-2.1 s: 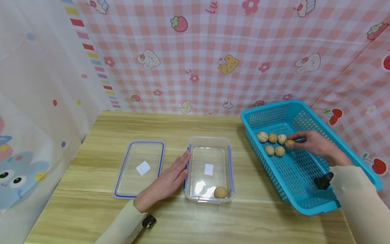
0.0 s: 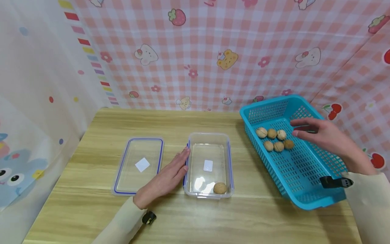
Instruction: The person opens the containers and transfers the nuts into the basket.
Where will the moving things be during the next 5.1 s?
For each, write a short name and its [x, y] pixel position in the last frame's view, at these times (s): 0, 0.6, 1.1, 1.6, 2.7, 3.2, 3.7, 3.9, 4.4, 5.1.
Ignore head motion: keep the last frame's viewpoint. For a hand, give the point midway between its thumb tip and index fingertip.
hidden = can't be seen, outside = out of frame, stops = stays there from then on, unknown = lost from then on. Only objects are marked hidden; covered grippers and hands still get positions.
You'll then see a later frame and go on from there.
brown walnut: [220, 188] [220, 188] [220, 188] [220, 188] [220, 188] [220, 188] [220, 188] [218, 188] [218, 188] [208, 183]
right hand: [286, 128] [285, 131] [270, 142] [244, 156] [213, 173] [212, 176] [211, 182] [213, 182] [214, 184] [203, 178]

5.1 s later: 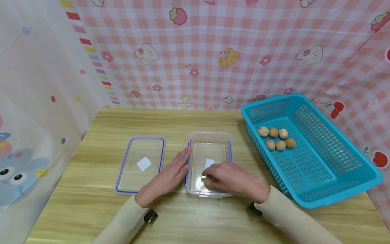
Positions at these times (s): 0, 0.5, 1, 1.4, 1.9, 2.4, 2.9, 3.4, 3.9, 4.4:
brown walnut: [210, 182] [210, 181] [212, 177] [218, 175] [234, 166] [253, 155] [273, 143] [283, 139] [282, 141] [277, 145]
right hand: [205, 177] [205, 178] [207, 176] [213, 174] [229, 166] [248, 157] [267, 145] [275, 140] [274, 139] [269, 145]

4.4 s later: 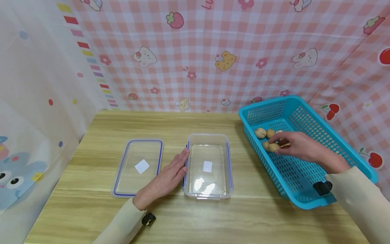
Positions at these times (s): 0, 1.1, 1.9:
brown walnut: [274, 147] [273, 157] [275, 157]
right hand: [266, 147] [265, 156] [267, 153]

